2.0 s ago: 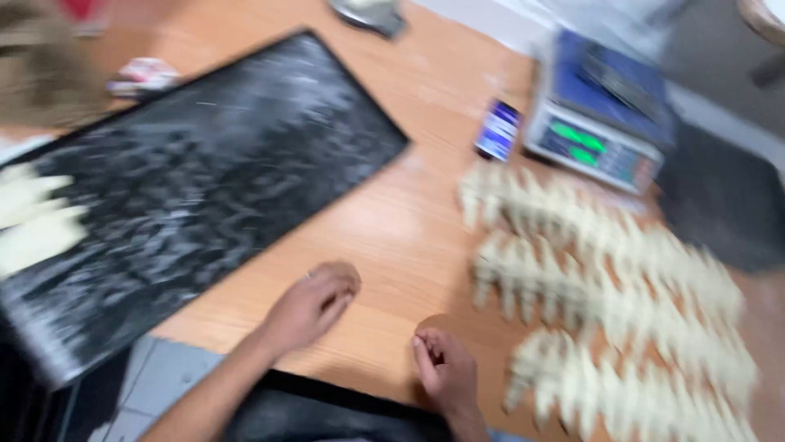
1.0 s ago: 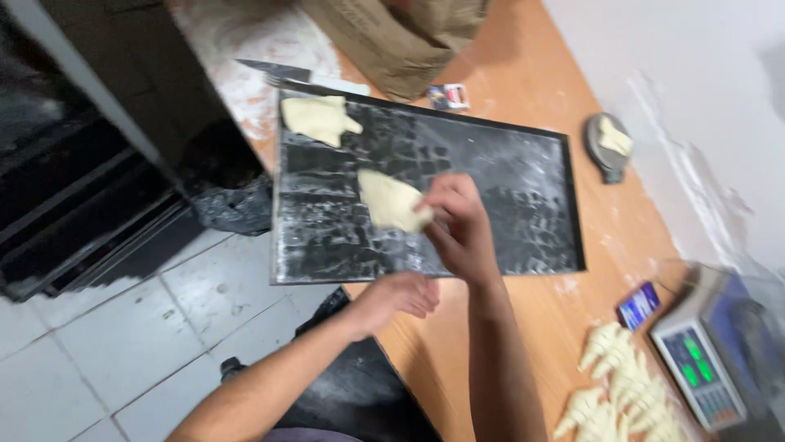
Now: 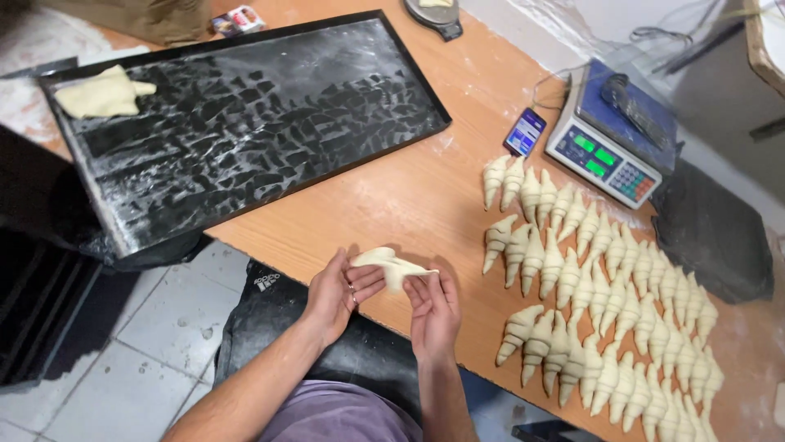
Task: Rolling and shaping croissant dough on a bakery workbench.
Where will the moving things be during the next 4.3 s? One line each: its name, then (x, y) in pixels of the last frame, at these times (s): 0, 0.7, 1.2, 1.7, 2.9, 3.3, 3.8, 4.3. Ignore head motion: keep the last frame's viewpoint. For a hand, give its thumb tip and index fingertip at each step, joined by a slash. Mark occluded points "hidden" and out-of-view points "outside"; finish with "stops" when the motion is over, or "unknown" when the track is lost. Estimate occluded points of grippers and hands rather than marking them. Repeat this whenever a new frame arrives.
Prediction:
pale croissant dough piece: (391, 265) (394, 277) (394, 271) (384, 271) (397, 292) (387, 298) (396, 294) (375, 259)
left hand: (343, 250)/(375, 255) (380, 274)/(385, 264) (392, 282)/(384, 259) (351, 255)/(353, 248) (386, 299)/(397, 267) (395, 260)/(388, 262) (407, 255)/(409, 243) (324, 195)/(332, 202)
right hand: (438, 276)/(431, 267) (431, 281)/(421, 271) (432, 280)/(421, 270) (463, 295)/(469, 285) (422, 317)/(430, 274) (380, 297)/(384, 296) (409, 309)/(407, 321) (505, 305)/(497, 308)

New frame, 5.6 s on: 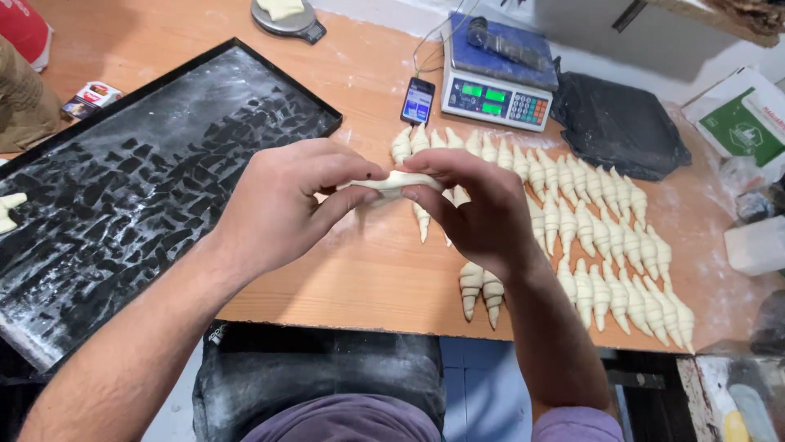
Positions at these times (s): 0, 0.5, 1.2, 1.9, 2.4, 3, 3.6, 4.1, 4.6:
pale croissant dough piece: (395, 184) (355, 237) (358, 233) (360, 250) (358, 260) (357, 279) (360, 261) (358, 267) (359, 297)
left hand: (369, 193)/(377, 174) (323, 304)/(343, 289) (349, 279)/(355, 260) (355, 275)/(351, 235) (350, 321)/(352, 275) (343, 303)/(345, 276) (354, 275)/(354, 251) (356, 288)/(348, 238) (350, 303)/(352, 276)
right hand: (408, 192)/(413, 162) (375, 295)/(366, 282) (366, 279)/(369, 256) (353, 277)/(369, 241) (349, 322)/(369, 274) (368, 303)/(369, 277) (367, 276)/(372, 254) (352, 289)/(366, 240) (367, 312)/(370, 287)

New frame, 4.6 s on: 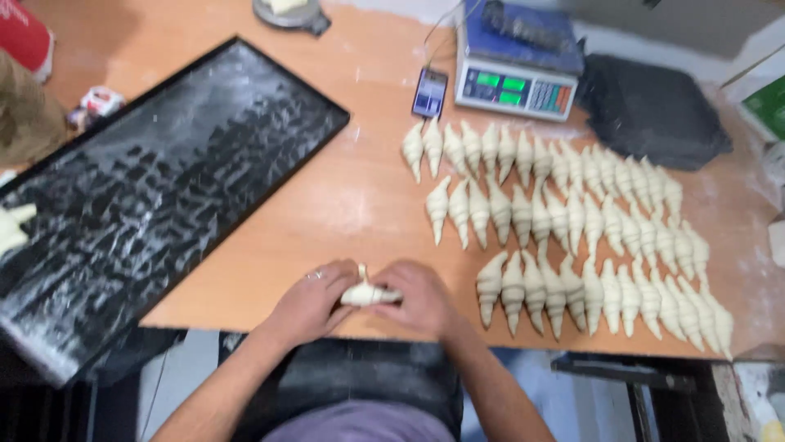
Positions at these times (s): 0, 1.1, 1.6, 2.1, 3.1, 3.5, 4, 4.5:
pale croissant dough piece: (365, 293) (372, 233) (417, 204) stops
pale croissant dough piece: (10, 228) (10, 228) (10, 228) (10, 228) (142, 202) (300, 267) (350, 276) (356, 277)
left hand: (356, 300)/(358, 271) (367, 247)/(364, 231) (396, 185)/(385, 173) (239, 277)/(232, 272) (165, 276)/(166, 266) (258, 271)/(278, 257) (303, 285)/(325, 280) (282, 277)/(298, 270)
right hand: (373, 309)/(376, 284) (429, 306)/(432, 304) (428, 306)/(430, 304) (208, 272)/(206, 258) (114, 194)/(117, 184) (293, 271)/(288, 260) (373, 276)/(367, 267) (448, 265)/(443, 257)

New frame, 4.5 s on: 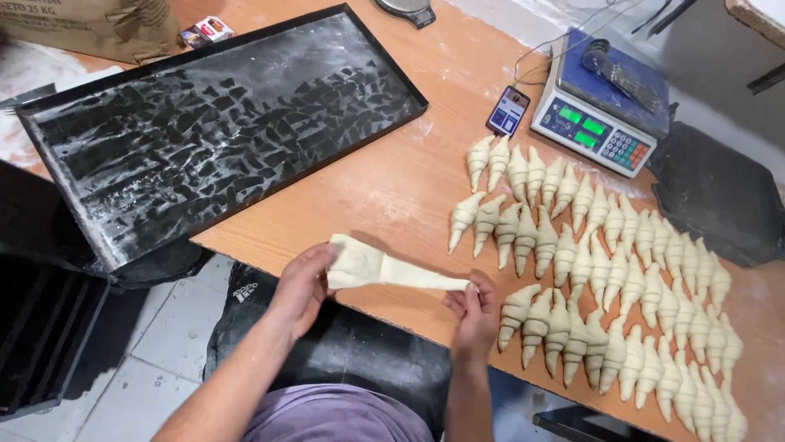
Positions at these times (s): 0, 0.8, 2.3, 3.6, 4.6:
pale croissant dough piece: (383, 269) (390, 294) (428, 294) (403, 218) (395, 227)
left hand: (323, 245)/(337, 244) (396, 268)/(386, 261) (378, 294)/(406, 248) (357, 290)/(372, 262) (376, 266)/(383, 222)
right hand: (474, 287)/(471, 278) (378, 296)/(384, 291) (423, 305)/(433, 279) (371, 309)/(399, 269) (373, 269)/(406, 230)

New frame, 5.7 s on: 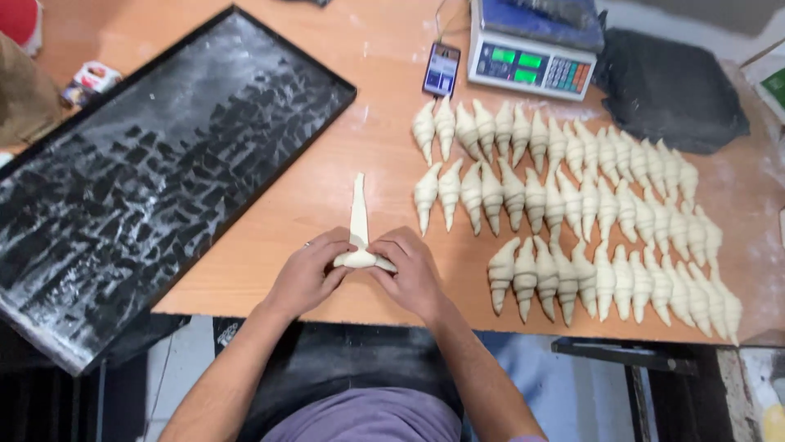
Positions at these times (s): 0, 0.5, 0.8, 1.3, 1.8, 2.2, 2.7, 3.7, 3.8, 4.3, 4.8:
pale croissant dough piece: (359, 249) (359, 236) (360, 252) (361, 243) (363, 275) (357, 271) (375, 217) (480, 263) stops
left hand: (347, 270)/(352, 248) (359, 256)/(343, 204) (350, 273)/(349, 249) (359, 259)/(350, 209) (349, 304)/(352, 276) (405, 284)/(381, 233) (375, 237)/(382, 215) (286, 270)/(275, 275) (289, 265)/(279, 265) (285, 260)/(267, 266) (285, 261)/(270, 267)
right hand: (368, 274)/(374, 253) (353, 257)/(375, 207) (374, 272)/(376, 249) (354, 264)/(374, 213) (369, 280)/(374, 265) (403, 222)/(415, 220) (438, 290)/(442, 292) (400, 296)/(406, 295) (364, 304)/(367, 298) (312, 293)/(315, 286) (314, 285)/(316, 276)

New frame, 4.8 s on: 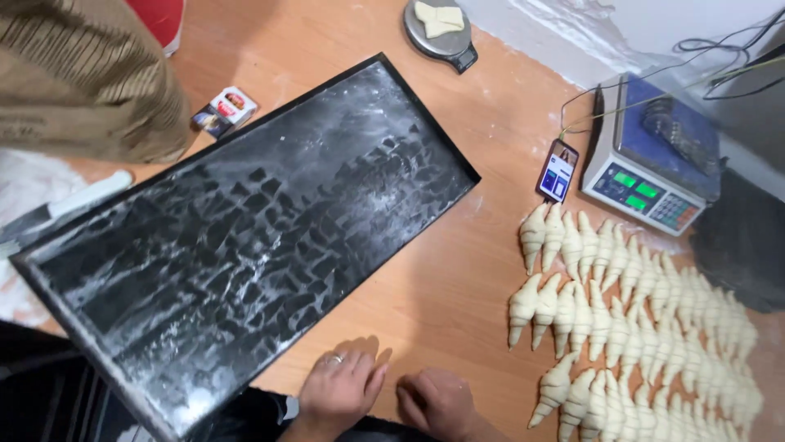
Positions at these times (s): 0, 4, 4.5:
left hand: (385, 366)/(367, 367) (407, 385)/(374, 387) (411, 413)/(382, 398)

